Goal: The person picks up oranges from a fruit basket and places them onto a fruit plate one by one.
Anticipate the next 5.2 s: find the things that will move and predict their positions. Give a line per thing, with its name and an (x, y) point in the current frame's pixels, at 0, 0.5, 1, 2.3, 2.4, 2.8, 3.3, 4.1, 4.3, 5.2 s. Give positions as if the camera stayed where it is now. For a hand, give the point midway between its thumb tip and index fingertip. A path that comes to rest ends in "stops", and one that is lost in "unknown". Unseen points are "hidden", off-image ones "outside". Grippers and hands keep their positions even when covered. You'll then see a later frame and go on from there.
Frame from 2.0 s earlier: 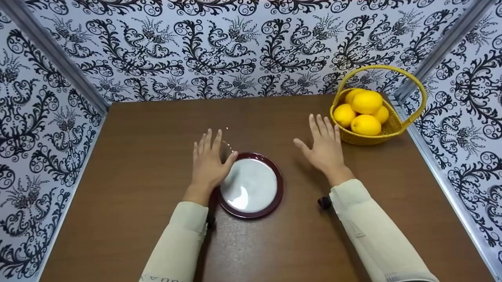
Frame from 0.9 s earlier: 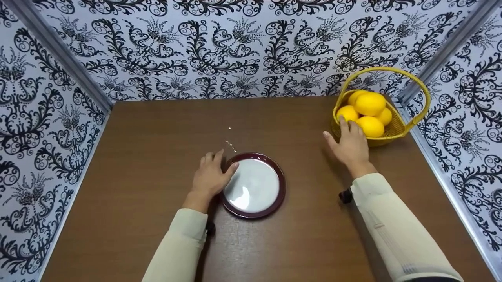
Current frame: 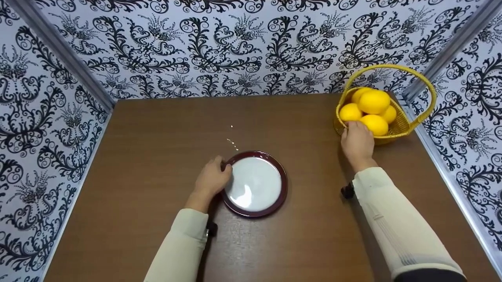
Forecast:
yellow wicker basket: (376, 121) (377, 121) (376, 121) (372, 128) (371, 129) (367, 132) (361, 136) (351, 144) (349, 144) (347, 146)
orange: (374, 102) (374, 102) (374, 102) (369, 110) (368, 111) (364, 114) (359, 119) (348, 127) (346, 127) (344, 129)
orange: (373, 125) (373, 125) (373, 125) (370, 135) (369, 136) (366, 139) (360, 144) (349, 152) (348, 153) (345, 154)
right hand: (347, 130) (348, 131) (349, 131) (345, 141) (344, 143) (341, 146) (335, 151) (323, 159) (322, 160) (319, 162)

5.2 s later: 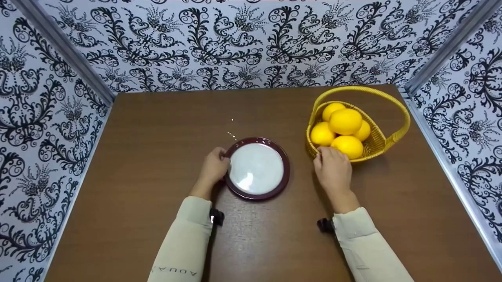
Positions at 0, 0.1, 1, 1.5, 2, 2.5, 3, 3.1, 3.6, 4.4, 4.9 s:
orange: (345, 121) (345, 121) (345, 121) (345, 121) (345, 121) (344, 120) (344, 121) (343, 121) (341, 122) (315, 128) (297, 137)
right hand: (320, 155) (319, 155) (321, 135) (334, 119) (339, 115) (339, 118) (340, 118) (341, 118) (338, 120) (311, 129) (294, 139)

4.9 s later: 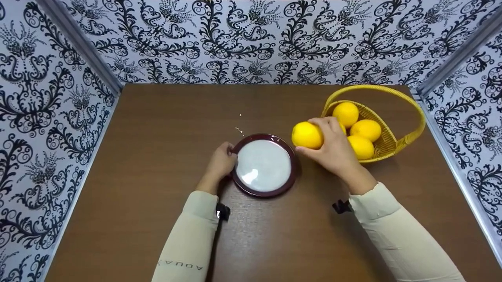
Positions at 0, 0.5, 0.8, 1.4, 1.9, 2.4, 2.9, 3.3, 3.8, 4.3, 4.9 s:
orange: (308, 136) (292, 149) (286, 157) (273, 172) (266, 180) stops
right hand: (305, 137) (289, 150) (281, 160) (268, 175) (261, 183) (259, 185) (260, 182) (269, 173) (286, 158) (314, 147) (341, 140)

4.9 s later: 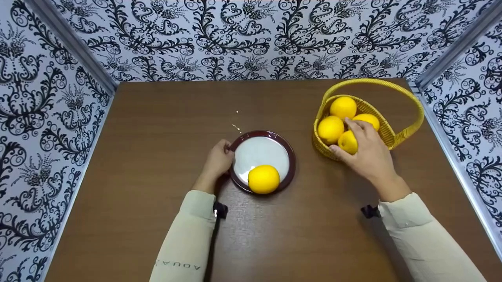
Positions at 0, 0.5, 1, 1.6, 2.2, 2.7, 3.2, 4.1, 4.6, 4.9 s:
orange: (355, 143) (355, 143) (355, 142) (354, 142) (354, 142) (353, 140) (347, 137) (325, 135) (312, 136) (303, 138)
right hand: (339, 135) (349, 136) (353, 140) (354, 140) (354, 140) (353, 138) (346, 136) (326, 134) (312, 135) (303, 137)

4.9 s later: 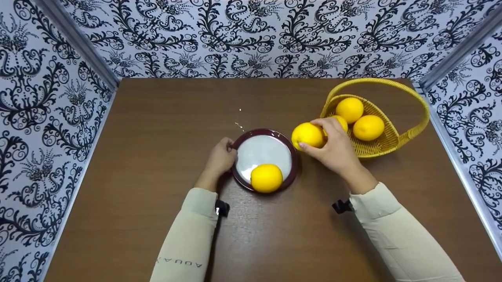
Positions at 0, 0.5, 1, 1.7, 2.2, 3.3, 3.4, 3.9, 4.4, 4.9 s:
orange: (307, 137) (290, 141) (274, 144) (256, 149) (250, 154) (248, 158) stops
right hand: (307, 136) (289, 141) (271, 144) (252, 149) (246, 155) (242, 160) (242, 160) (241, 161) (241, 161) (243, 156)

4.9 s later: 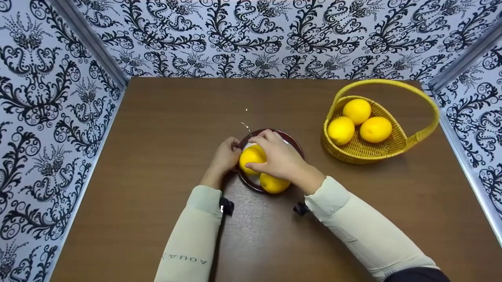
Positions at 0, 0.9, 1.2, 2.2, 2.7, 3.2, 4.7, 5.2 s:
right hand: (249, 156) (266, 137) (277, 131) (312, 122) (328, 121) (340, 124) stops

